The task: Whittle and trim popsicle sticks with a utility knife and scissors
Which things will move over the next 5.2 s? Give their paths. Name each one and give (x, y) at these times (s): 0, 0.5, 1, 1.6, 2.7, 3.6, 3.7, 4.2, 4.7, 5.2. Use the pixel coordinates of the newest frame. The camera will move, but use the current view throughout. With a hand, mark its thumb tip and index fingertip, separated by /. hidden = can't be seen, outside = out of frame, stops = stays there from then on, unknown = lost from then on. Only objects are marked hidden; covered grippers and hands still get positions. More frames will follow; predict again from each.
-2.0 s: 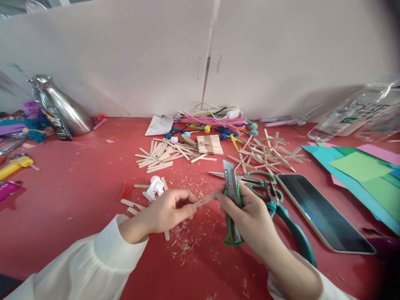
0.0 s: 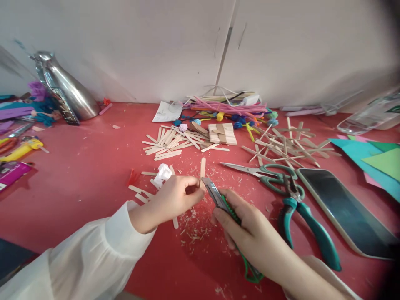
green utility knife: (231, 218) (231, 216) (231, 218) (230, 218) (229, 222) (231, 221) (231, 221) (231, 222) (242, 209) (235, 214)
wooden popsicle stick: (202, 175) (202, 175) (199, 180) (199, 185) (201, 186) (201, 187) (201, 187) (201, 187) (207, 183) (198, 178)
left hand: (204, 189)/(194, 200) (205, 188)/(199, 196) (200, 175)/(202, 189) (197, 175)/(196, 186) (200, 177)/(199, 189) (201, 178)/(196, 191) (200, 178)/(197, 191) (199, 177)/(196, 190) (200, 174)/(198, 180) (192, 172)/(193, 181)
right hand: (215, 210)/(214, 212) (217, 211)/(216, 213) (217, 213)/(218, 217) (220, 214)/(210, 207) (229, 219)/(212, 198) (225, 218)/(214, 214) (225, 219)/(214, 215) (229, 219)/(213, 204) (221, 196)/(221, 197) (223, 205)/(223, 213)

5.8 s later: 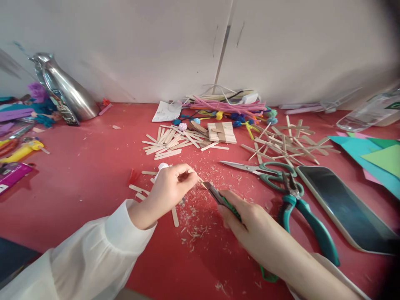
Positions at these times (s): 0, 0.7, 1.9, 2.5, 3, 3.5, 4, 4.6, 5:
green utility knife: (233, 212) (232, 213) (228, 212) (240, 237) (248, 223) (245, 213) (235, 209) (234, 215) (221, 208)
wooden popsicle stick: (201, 181) (202, 182) (201, 182) (201, 183) (204, 182) (210, 187) (199, 184) (201, 185) (201, 187)
left hand: (194, 176)/(196, 185) (196, 178)/(198, 186) (195, 179)/(197, 188) (197, 182)/(199, 192) (196, 174)/(198, 183) (202, 178)/(202, 189) (192, 179)/(192, 190) (194, 180)/(193, 190) (195, 182)/(193, 192)
right hand: (222, 206)/(219, 210) (222, 209)/(216, 208) (222, 211)/(217, 209) (217, 212)/(217, 218) (227, 192)/(228, 202) (222, 187)/(232, 204) (226, 206)/(226, 213) (227, 212)/(220, 208) (227, 217)/(220, 214)

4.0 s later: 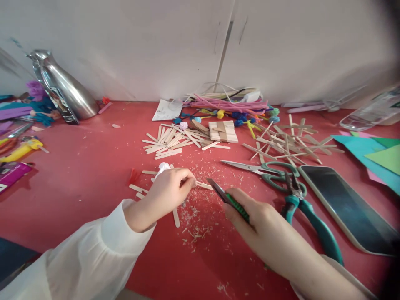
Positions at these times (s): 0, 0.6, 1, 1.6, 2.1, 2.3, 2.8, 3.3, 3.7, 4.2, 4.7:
green utility knife: (238, 209) (235, 215) (223, 208) (242, 240) (227, 211) (235, 228) (239, 242) (252, 222) (247, 216) (237, 202) (254, 191)
wooden popsicle stick: (200, 184) (202, 185) (203, 187) (202, 185) (203, 186) (202, 186) (203, 185) (206, 183) (215, 192) (203, 183) (218, 188)
left hand: (193, 179)/(193, 190) (196, 180)/(194, 190) (196, 182)/(194, 192) (196, 181)/(194, 190) (197, 183)/(194, 193) (197, 184)/(194, 194) (195, 182)/(193, 192) (198, 178)/(195, 189) (204, 181)/(202, 187) (212, 189)/(212, 201) (211, 193)/(206, 203)
right hand: (228, 207)/(228, 213) (229, 212)/(222, 208) (229, 218)/(222, 214) (215, 209)/(221, 223) (225, 212)/(224, 218) (218, 215)/(222, 223) (212, 207)/(222, 233) (228, 191)/(233, 205) (223, 188)/(227, 200) (215, 191)/(223, 193) (234, 180)/(239, 179)

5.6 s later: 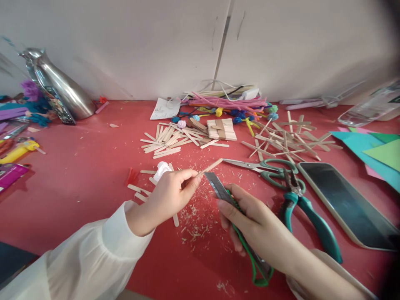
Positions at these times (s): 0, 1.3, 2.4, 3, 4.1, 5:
green utility knife: (238, 221) (240, 231) (243, 233) (242, 235) (240, 232) (243, 232)

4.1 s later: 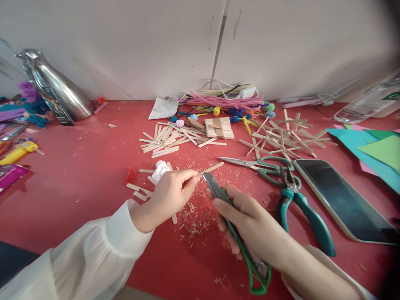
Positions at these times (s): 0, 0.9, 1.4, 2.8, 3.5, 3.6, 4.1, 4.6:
green utility knife: (236, 227) (238, 228) (232, 200) (215, 200) (218, 196) (215, 198) (214, 200) (237, 194)
wooden popsicle stick: (208, 171) (206, 170) (204, 168) (204, 182) (202, 178) (203, 178) (203, 180) (203, 171)
left hand: (199, 177)/(197, 187) (195, 175)/(193, 188) (195, 173)/(196, 181) (197, 184)/(190, 195) (194, 182)/(185, 192) (194, 181)/(186, 192) (195, 182)/(186, 196) (196, 174)/(192, 187)
right hand: (210, 198)/(220, 208) (212, 197)/(217, 209) (220, 200)/(228, 211) (237, 218)/(223, 210) (240, 212)/(228, 201) (234, 210)/(225, 201) (242, 217)/(220, 196) (225, 193)/(225, 198)

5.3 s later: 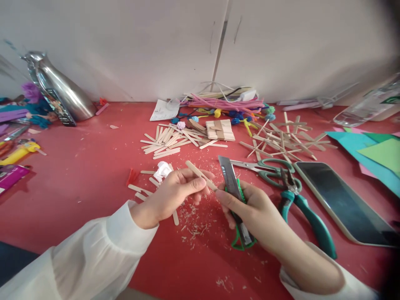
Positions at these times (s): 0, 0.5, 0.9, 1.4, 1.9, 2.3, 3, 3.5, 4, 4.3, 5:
green utility knife: (236, 200) (242, 196) (246, 194) (250, 192) (235, 201) (229, 209) (232, 229) (226, 208) (231, 233) (232, 216) (229, 207)
wooden popsicle stick: (201, 176) (216, 194) (216, 191) (218, 189) (203, 169) (203, 166) (203, 165) (203, 165) (202, 167) (201, 164) (204, 166)
left hand: (204, 179)/(206, 187) (218, 200)/(200, 214) (213, 194)/(213, 196) (212, 192)/(207, 203) (201, 180)/(198, 187) (201, 177)/(198, 186) (201, 178)/(197, 187) (202, 177)/(198, 186) (199, 177)/(197, 184) (203, 176)/(199, 186) (202, 178)/(198, 188)
right hand: (215, 190)/(223, 201) (223, 181)/(231, 200) (226, 179)/(232, 193) (231, 179)/(230, 181) (225, 187)/(226, 189) (218, 199)/(220, 205) (213, 197)/(214, 201) (217, 201)/(213, 202) (211, 201)/(212, 206) (218, 197)/(218, 203) (220, 203)/(214, 203)

